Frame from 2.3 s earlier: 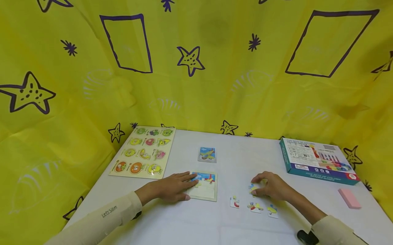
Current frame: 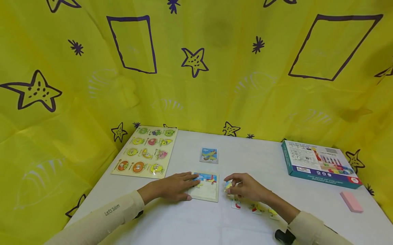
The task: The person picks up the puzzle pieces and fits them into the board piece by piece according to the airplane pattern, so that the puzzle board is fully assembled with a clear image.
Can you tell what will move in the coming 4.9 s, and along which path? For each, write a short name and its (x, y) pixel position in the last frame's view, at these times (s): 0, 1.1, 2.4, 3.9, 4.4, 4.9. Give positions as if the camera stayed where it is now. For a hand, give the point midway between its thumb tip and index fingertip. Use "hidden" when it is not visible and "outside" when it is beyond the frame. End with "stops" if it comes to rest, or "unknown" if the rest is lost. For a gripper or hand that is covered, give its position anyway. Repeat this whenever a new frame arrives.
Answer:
yellow and blue puzzle piece: (228, 186) (209, 185) (204, 185) stops
right hand: (228, 187) (211, 186) (209, 186) (213, 184) (231, 181) (252, 184)

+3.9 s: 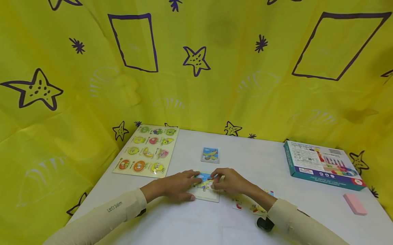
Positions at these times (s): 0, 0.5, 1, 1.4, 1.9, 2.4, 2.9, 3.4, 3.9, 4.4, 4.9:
blue puzzle piece with wing detail: (270, 193) (270, 193) (270, 193) (270, 193) (270, 193) (269, 193) (269, 193) (260, 188) (246, 186) (230, 185) (217, 184)
right hand: (214, 184) (232, 181) (253, 184) (266, 190) (274, 196) (275, 197) (274, 196) (266, 193) (247, 187) (232, 186) (221, 187)

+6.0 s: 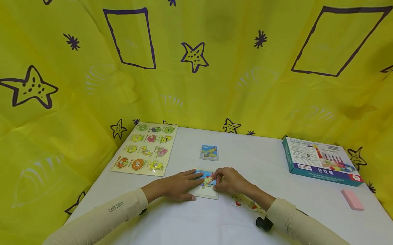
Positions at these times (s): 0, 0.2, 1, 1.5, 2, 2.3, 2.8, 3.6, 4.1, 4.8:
white puzzle piece with red curve: (237, 202) (237, 202) (237, 202) (237, 202) (237, 202) (236, 200) (237, 200) (239, 196) (233, 189) (226, 190)
right hand: (216, 185) (216, 184) (216, 185) (222, 184) (236, 194) (238, 200) (238, 202) (237, 200) (233, 195) (227, 191)

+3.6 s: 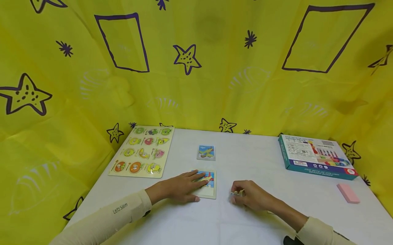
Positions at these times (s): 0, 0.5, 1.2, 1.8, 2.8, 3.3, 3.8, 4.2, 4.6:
white puzzle piece with red curve: (235, 194) (229, 188) (223, 189) (218, 192) (210, 192) (201, 191) (196, 189) stops
right hand: (234, 199) (230, 193) (223, 190) (220, 192) (211, 192) (204, 190) (199, 188) stops

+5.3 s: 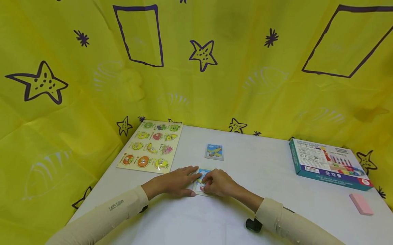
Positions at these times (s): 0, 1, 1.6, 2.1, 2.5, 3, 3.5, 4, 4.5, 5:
puzzle piece with red and yellow markings: hidden hidden hidden (263, 206) (263, 206) (263, 206) (264, 205) (258, 206) (246, 199) (233, 195)
right hand: (205, 188) (205, 188) (217, 186) (240, 189) (256, 198) (264, 206) (266, 210) (262, 208) (249, 201) (235, 197)

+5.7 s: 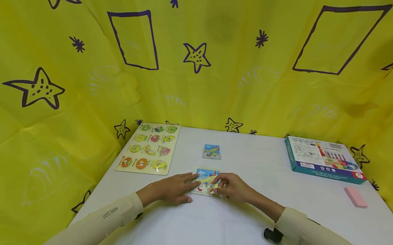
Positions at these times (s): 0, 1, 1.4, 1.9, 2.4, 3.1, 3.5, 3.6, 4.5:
right hand: (216, 190) (208, 190) (209, 190) (212, 191) (211, 190) (213, 188) (224, 187) (229, 188) (272, 200)

